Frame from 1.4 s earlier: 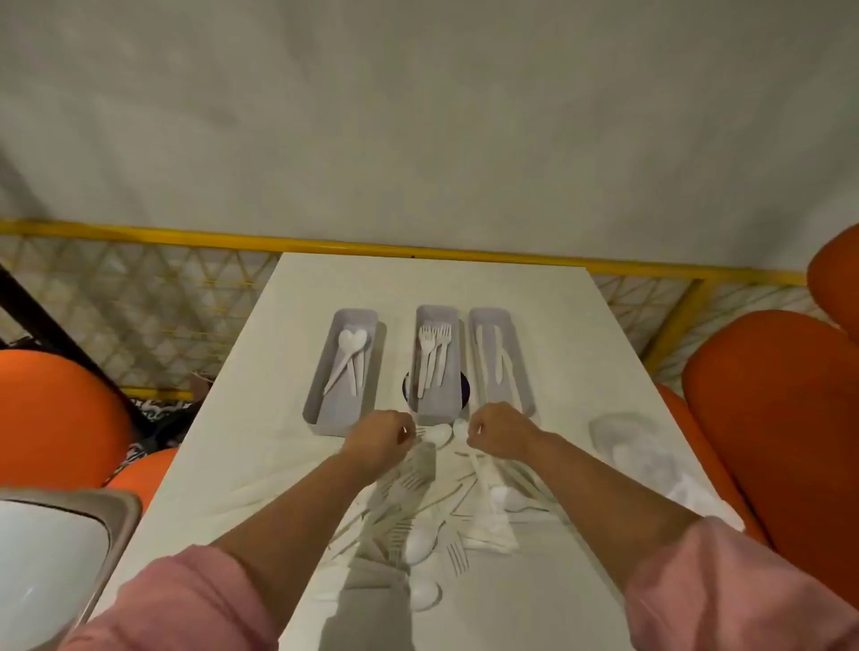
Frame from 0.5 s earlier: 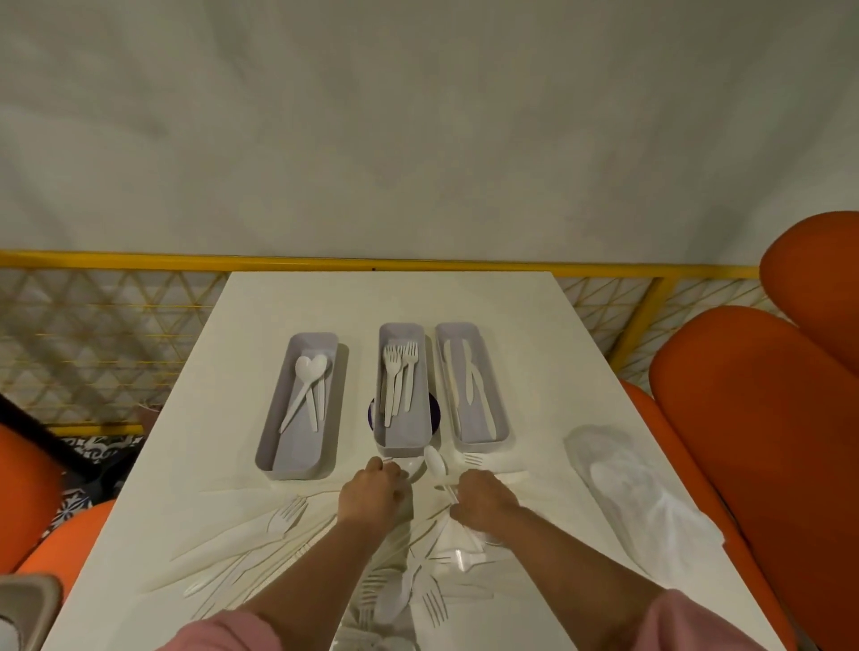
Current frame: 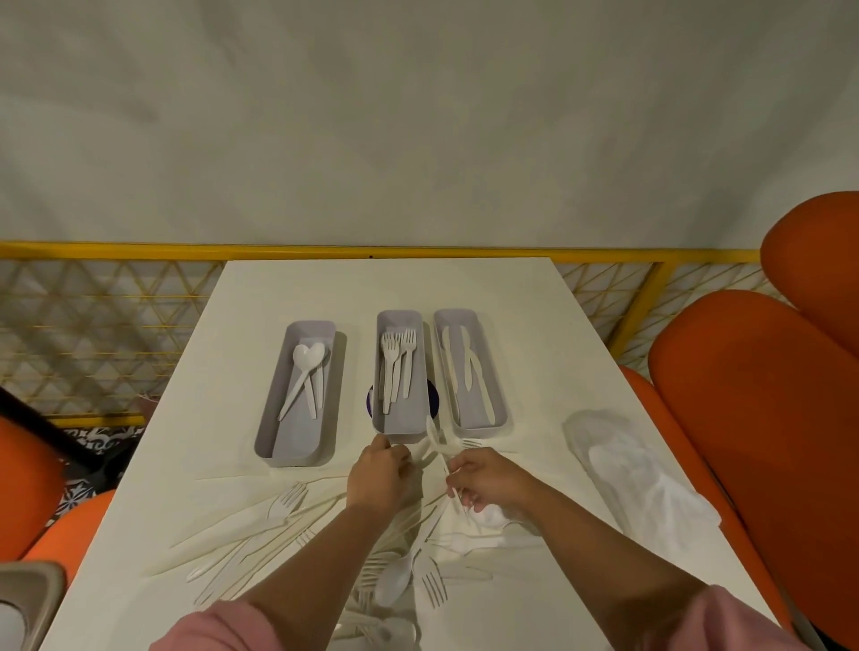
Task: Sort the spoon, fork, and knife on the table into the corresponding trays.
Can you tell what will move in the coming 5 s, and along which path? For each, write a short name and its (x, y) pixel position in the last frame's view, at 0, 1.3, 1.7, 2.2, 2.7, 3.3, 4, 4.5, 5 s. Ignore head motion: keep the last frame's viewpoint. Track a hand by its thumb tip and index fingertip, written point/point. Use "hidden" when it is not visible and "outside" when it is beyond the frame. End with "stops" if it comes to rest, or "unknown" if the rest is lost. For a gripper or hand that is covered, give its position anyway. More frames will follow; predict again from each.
bunch of white plastic spoons: (409, 463) (405, 445) (401, 460) (395, 463) (389, 460) (342, 443) (312, 376) (309, 368) (308, 370)
left hand: (411, 454)/(408, 455) (404, 411)/(406, 410) (400, 413)/(406, 412) (400, 412)/(406, 415) (388, 408)/(406, 423) (327, 375)/(359, 399) (319, 381)/(328, 395) (314, 379)/(324, 389) (297, 382)/(302, 393)
right hand: (448, 483)/(445, 478) (460, 478)/(452, 464) (491, 513)/(479, 498) (469, 492)/(469, 493) (410, 416)/(409, 410) (330, 399)/(335, 395) (312, 394)/(301, 396) (322, 412)/(325, 398) (320, 408)/(321, 382)

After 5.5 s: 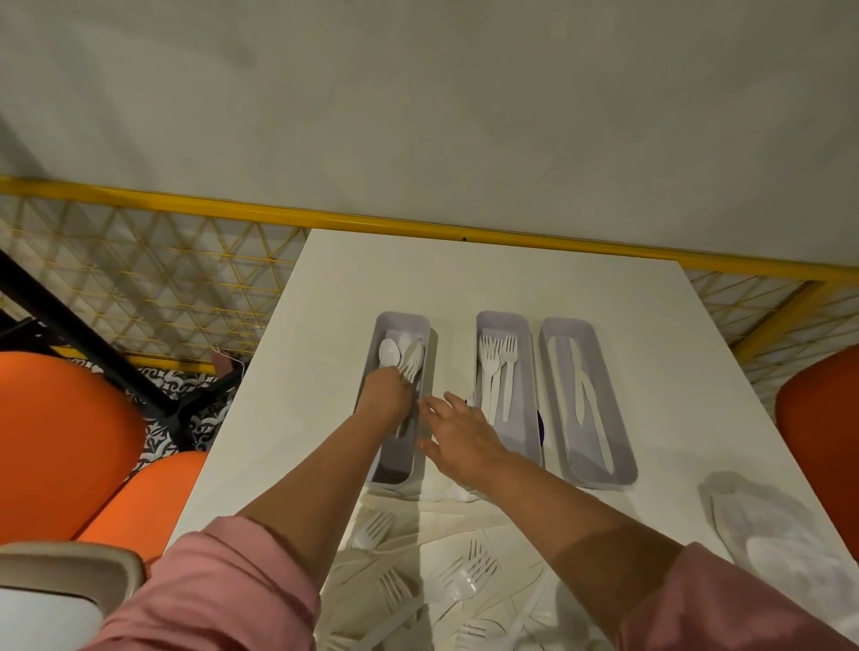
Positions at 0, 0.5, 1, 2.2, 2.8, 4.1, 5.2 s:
bunch of cream plastic knives: (320, 610) (320, 610) (320, 610) (375, 535) (323, 540) (293, 534) (351, 468)
left hand: (405, 385)/(399, 385) (401, 409)/(403, 415) (357, 523)/(347, 523) (383, 504)/(390, 519) (336, 507)/(358, 517) (301, 509)/(322, 498) (340, 422)/(348, 433)
right hand: (417, 436)/(417, 395) (422, 436)/(414, 422) (443, 532)/(431, 514) (402, 530)/(400, 515) (410, 505)/(403, 490) (425, 518)/(427, 525) (433, 481)/(425, 462)

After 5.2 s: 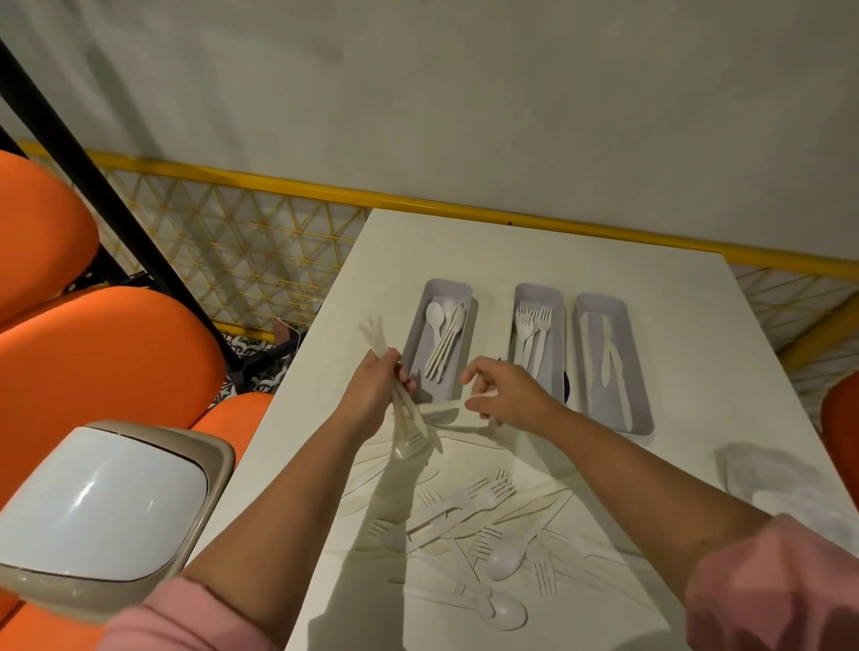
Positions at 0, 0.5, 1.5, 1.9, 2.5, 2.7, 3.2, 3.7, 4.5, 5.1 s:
bunch of cream plastic knives: (400, 389) (454, 368) (600, 363) stops
second bunch of cream plastic knives: hidden hidden hidden (529, 498) (529, 498) (529, 498) (529, 498) (526, 498) (499, 478) (483, 478)
left hand: (395, 349)/(400, 358) (469, 336)/(485, 358) (583, 379)/(578, 359) (592, 406)/(597, 387) (585, 400)/(593, 391) (579, 411)/(586, 411) (532, 485)/(522, 485) (555, 470)/(547, 478) (511, 424)/(527, 444) (496, 436)/(512, 454)
right hand: (467, 404)/(461, 387) (470, 335)/(478, 316) (605, 364)/(602, 371) (608, 376)/(603, 370) (606, 367)/(598, 364) (612, 405)/(616, 414) (612, 498)/(615, 491) (609, 482)/(619, 490) (615, 515)/(611, 498) (611, 508)/(607, 480)

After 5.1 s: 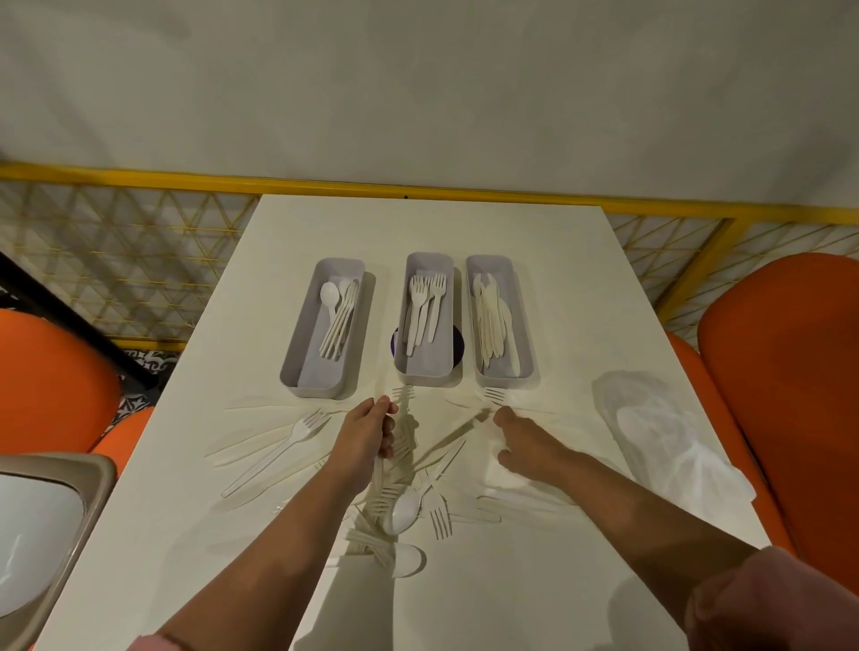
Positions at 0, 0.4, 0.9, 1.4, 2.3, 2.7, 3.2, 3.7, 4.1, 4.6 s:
second bunch of cream plastic knives: (380, 443) (360, 444) (347, 429) (340, 420) (403, 387) (436, 350) (465, 326) (502, 314) (491, 312) (490, 312)
left hand: (384, 400)/(398, 414) (363, 402)/(377, 416) (349, 406)/(362, 417) (342, 395)/(355, 407) (383, 346)/(396, 357) (434, 333)/(452, 328) (466, 309)/(479, 318) (484, 324)/(484, 317) (480, 371)/(486, 335) (480, 369)/(486, 330)
right hand: (500, 448)/(498, 424) (487, 422)/(479, 425) (427, 460)/(423, 437) (454, 430)/(465, 423) (437, 376)/(442, 387) (443, 325)/(434, 338) (470, 305)/(458, 312) (497, 313)/(489, 309) (499, 318)/(492, 306) (495, 311)/(499, 292)

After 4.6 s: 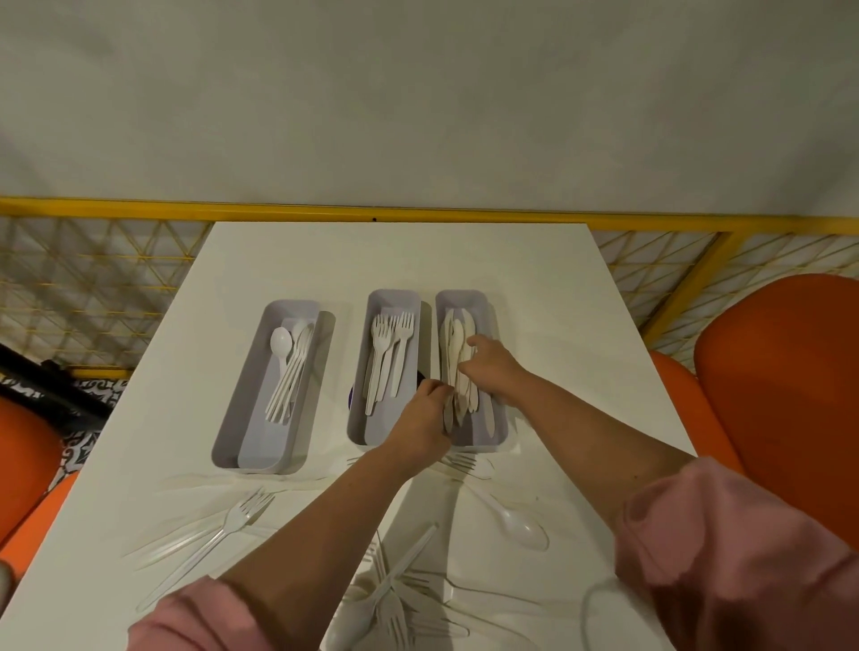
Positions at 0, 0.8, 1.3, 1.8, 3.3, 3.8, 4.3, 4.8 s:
white plastic spoon: (510, 518) (510, 518) (512, 525) (460, 484) (283, 492) (285, 486) (292, 512) (283, 519)
white plastic spoon: (370, 601) (370, 601) (370, 601) (370, 601) (359, 592) (327, 491) (305, 497) (295, 503)
left hand: (446, 433)/(454, 385) (424, 475)/(433, 469) (384, 509)/(394, 504) (376, 503)/(384, 490) (285, 486)/(306, 498) (291, 484)/(317, 476) (307, 516)/(316, 513) (299, 514)/(302, 526)
right hand: (464, 363)/(470, 337) (506, 527)/(511, 508) (529, 529)/(524, 519) (482, 459)/(480, 485) (363, 631)/(361, 613) (304, 481)/(314, 493) (303, 492)/(302, 497) outside

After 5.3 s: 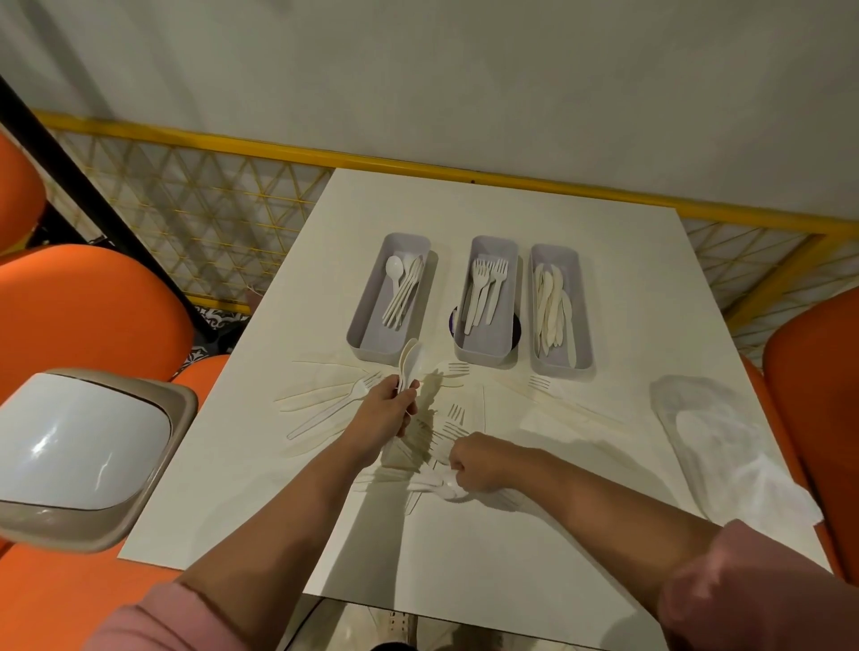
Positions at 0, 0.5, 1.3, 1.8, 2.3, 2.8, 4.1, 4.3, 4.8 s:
white plastic spoon: (404, 381) (416, 369) (436, 340) (385, 279) (395, 270) (390, 271) (386, 277) stops
white plastic spoon: (407, 378) (420, 366) (437, 339) (386, 278) (396, 270) (391, 271) (386, 277) stops
white plastic spoon: (438, 489) (482, 383) (441, 337) (388, 281) (396, 272) (391, 271) (386, 276) stops
white plastic fork: (338, 403) (338, 403) (338, 403) (338, 403) (338, 403) (338, 403) (361, 397) (369, 383) (391, 379)
white plastic fork: hidden hidden hidden (397, 430) (397, 430) (397, 430) (397, 430) (424, 392) (412, 372)
left hand: (415, 386)/(417, 394) (422, 370)/(431, 382) (436, 330)/(455, 343) (383, 306)/(390, 311) (390, 284)/(393, 289) (395, 299)/(395, 284) (376, 393)/(362, 382) (381, 387)/(374, 373) (409, 374)/(407, 358)
right hand: (462, 472)/(464, 485) (488, 341)/(480, 347) (457, 298)/(448, 292) (433, 282)/(429, 274) (416, 313)/(408, 290) (415, 318)/(407, 289) (442, 424)/(452, 414) (441, 402)/(452, 402) (431, 359)/(427, 367)

